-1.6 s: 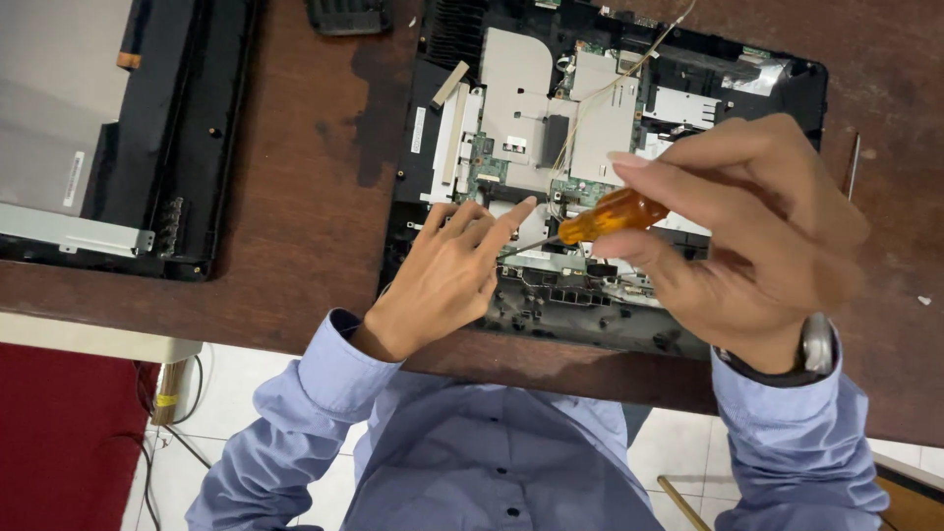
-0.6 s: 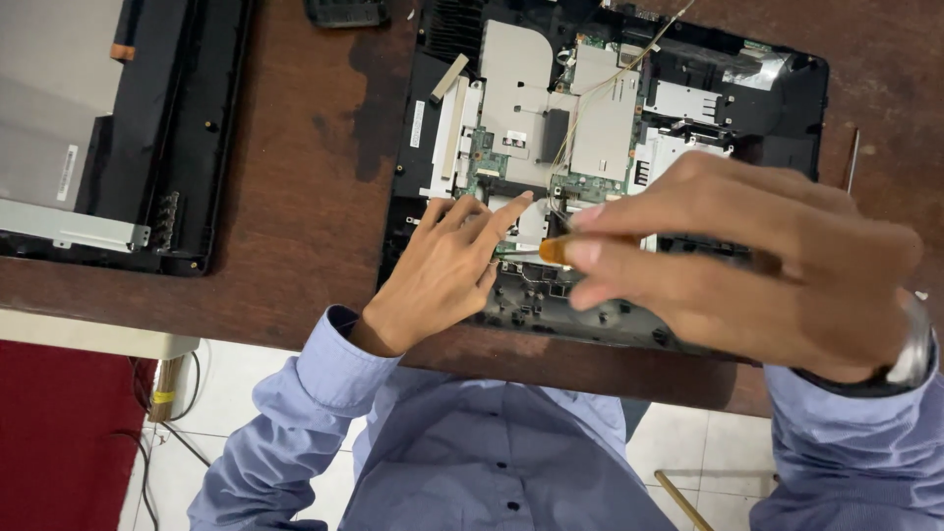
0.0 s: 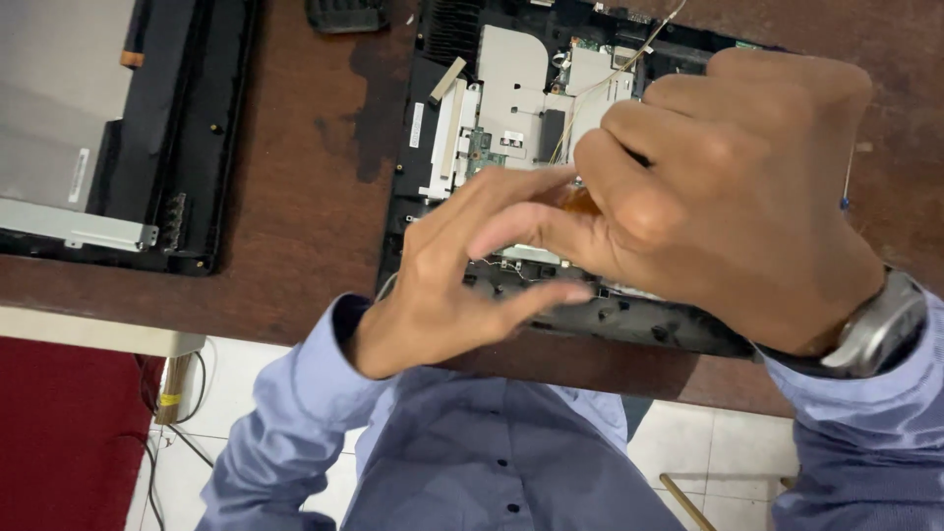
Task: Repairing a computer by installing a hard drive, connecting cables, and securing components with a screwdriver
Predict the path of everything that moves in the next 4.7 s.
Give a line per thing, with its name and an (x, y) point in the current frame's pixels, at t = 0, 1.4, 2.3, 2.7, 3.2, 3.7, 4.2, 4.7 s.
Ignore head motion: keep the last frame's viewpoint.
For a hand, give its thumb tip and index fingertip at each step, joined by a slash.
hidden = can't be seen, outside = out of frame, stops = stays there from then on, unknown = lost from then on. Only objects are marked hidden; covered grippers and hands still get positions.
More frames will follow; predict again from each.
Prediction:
orange-handled screwdriver: (581, 202) (566, 211) (564, 222) (559, 228) (569, 228) (576, 233) (551, 230) (560, 242)
left hand: (589, 288)/(560, 183) (484, 284)/(539, 193) (481, 262)/(526, 200) (478, 266)/(524, 202) (480, 271)/(524, 198) (573, 276)/(556, 164) (581, 249)/(568, 161) (579, 265)/(597, 158)
right hand: (452, 237)/(669, 221) (585, 205)/(605, 162) (603, 225)/(568, 195) (634, 230)/(583, 206) (564, 246)/(617, 204) (499, 308)/(679, 231) (642, 249)/(578, 201) (536, 255)/(629, 221)

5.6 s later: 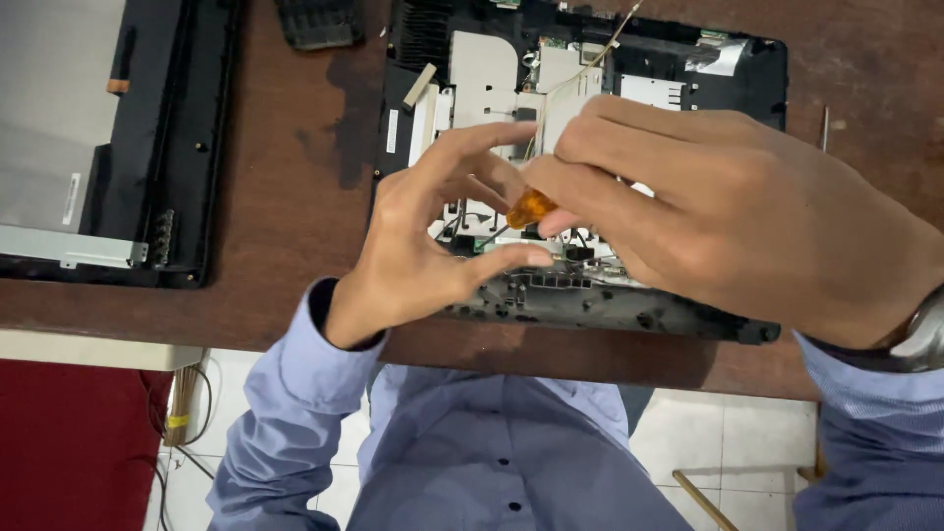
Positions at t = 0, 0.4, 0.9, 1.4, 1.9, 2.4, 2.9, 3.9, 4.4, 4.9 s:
orange-handled screwdriver: (528, 209) (530, 200) (539, 199) (663, 198) (661, 199) (661, 211) (649, 193) (667, 194) (651, 194) (643, 200)
left hand: (551, 258)/(529, 133) (516, 230)/(529, 150) (519, 238)/(519, 216) (586, 244)/(596, 229) (584, 245)/(590, 236) (678, 247)/(671, 146) (666, 229)/(663, 90) (677, 235)/(675, 85) (664, 217)/(670, 96) (649, 236)/(665, 126)
right hand: (567, 187)/(537, 168) (480, 243)/(588, 188) (564, 180)/(544, 159) (704, 196)/(688, 150) (693, 201)/(684, 159) (582, 259)/(740, 200) (666, 219)/(711, 170) (630, 222)/(720, 178) (688, 188)/(719, 187) (726, 182)/(683, 174)

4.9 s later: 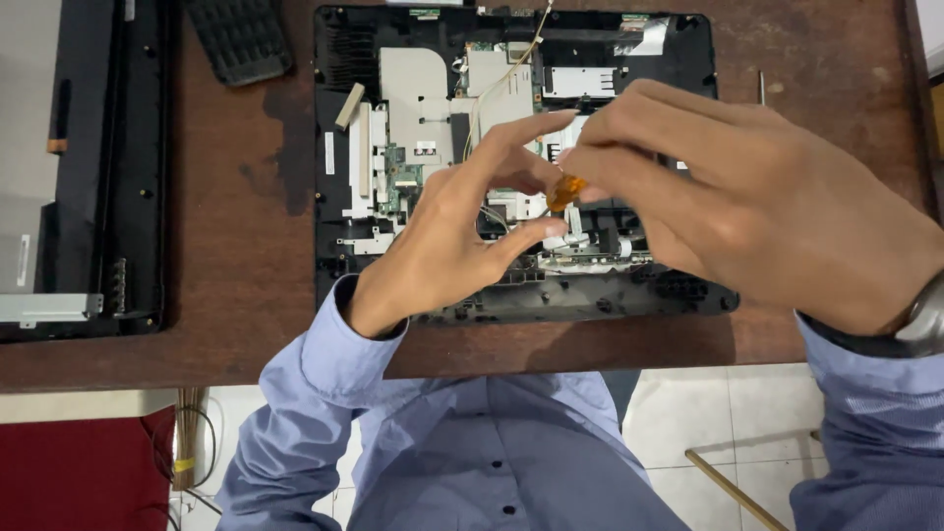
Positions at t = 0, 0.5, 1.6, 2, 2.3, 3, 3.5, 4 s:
orange-handled screwdriver: (565, 190) (872, 182) outside stops
open black computer chassis: (521, 162) (521, 162) (521, 162) (523, 180) (523, 178) (515, 199) stops
hard drive with white label: hidden outside outside outside outside outside outside (621, 14)
left hand: (567, 226)/(563, 117) (491, 342)/(482, 321) (408, 301)/(396, 278) (352, 258)/(308, 203) (344, 257)/(295, 199) (249, 200)/(260, 190) (466, 13)/outside (595, 40)/(595, 16)
right hand: (626, 165)/(583, 161) (870, 213)/(886, 201) (786, 95)/(787, 99) (687, 49)/(689, 19) (684, 5)/outside outside outside (615, 69)/outside

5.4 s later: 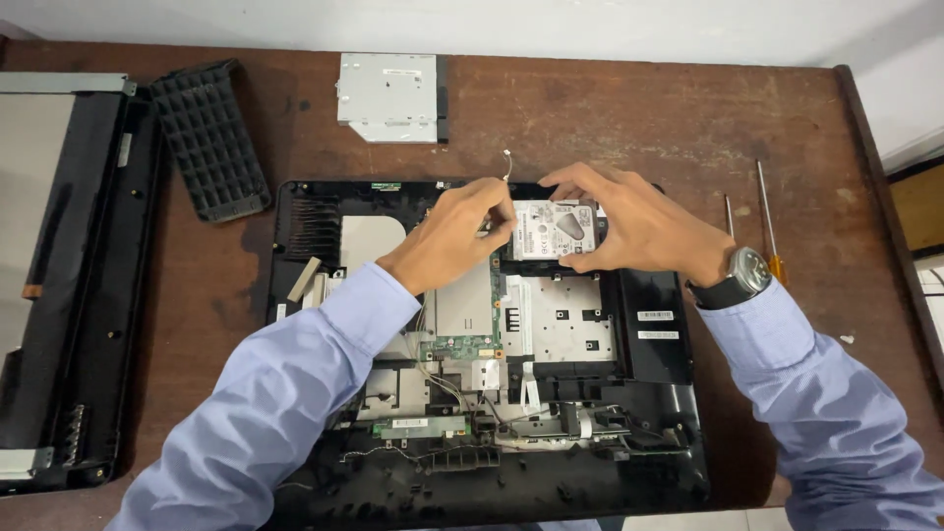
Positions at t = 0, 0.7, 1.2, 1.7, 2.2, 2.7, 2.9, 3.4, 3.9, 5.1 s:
thin beige cable with white connector: (504, 184) (505, 178) (482, 219) (485, 223) (490, 207) (496, 198) stops
left hand: (515, 224)/(503, 224) (521, 221)/(523, 220) (421, 299)/(428, 298) (462, 274)/(490, 254) (459, 248)/(496, 222) (479, 246)/(494, 236) (487, 247)/(490, 240) (493, 249)/(489, 249) (492, 246)/(486, 249) (487, 242)/(494, 239)
right hand: (565, 266)/(546, 185) (566, 269)/(547, 194) (567, 258)/(553, 207) (564, 262)/(544, 217) (563, 262)/(547, 217) (555, 263)/(549, 243) (556, 266)/(546, 229) (590, 230)/(596, 205) (583, 225)/(587, 209) (577, 223)/(588, 209)

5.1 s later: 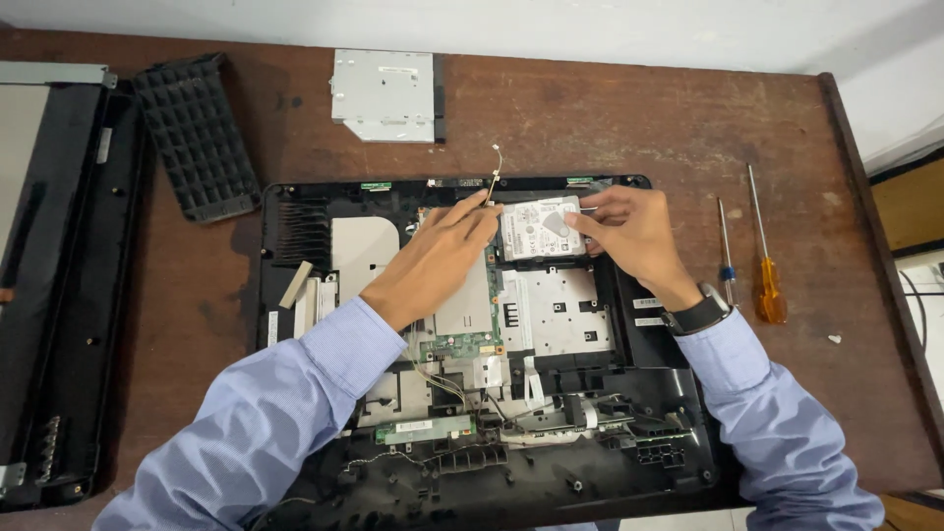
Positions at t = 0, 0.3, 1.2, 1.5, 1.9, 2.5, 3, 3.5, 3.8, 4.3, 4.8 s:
right hand: (567, 219)/(578, 205) (563, 223)/(576, 208) (567, 231)/(573, 207) (566, 228)/(575, 203) (574, 236)/(577, 204) (560, 216)/(577, 207) (578, 217)/(576, 218) (576, 214)/(578, 215) (576, 217)/(582, 218) (571, 247)/(579, 223) (567, 242)/(578, 221)

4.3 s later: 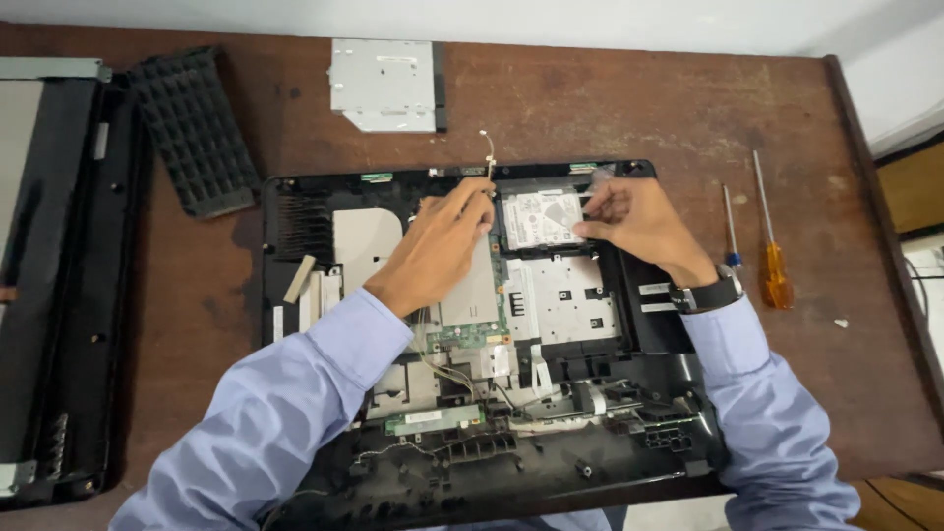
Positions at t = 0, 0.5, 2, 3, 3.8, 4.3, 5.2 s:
orange-handled screwdriver: (771, 239) (771, 239) (771, 239) (771, 239) (771, 239) (763, 166) (795, 182)
hard drive with white label: (541, 218) (541, 218) (539, 220) (538, 218) (542, 222) (572, 222) (572, 222)
left hand: (487, 224)/(482, 226) (487, 222)/(486, 226) (483, 228)/(481, 228) (481, 224)/(483, 230) (483, 223)/(480, 224) (568, 209)/(563, 214) (568, 212)/(574, 203)
right hand: (575, 235)/(583, 211) (571, 231)/(582, 209) (568, 240)/(571, 204) (571, 241)/(568, 214) (579, 240)/(596, 218) (693, 225)/(716, 194) (799, 205)/(801, 216)

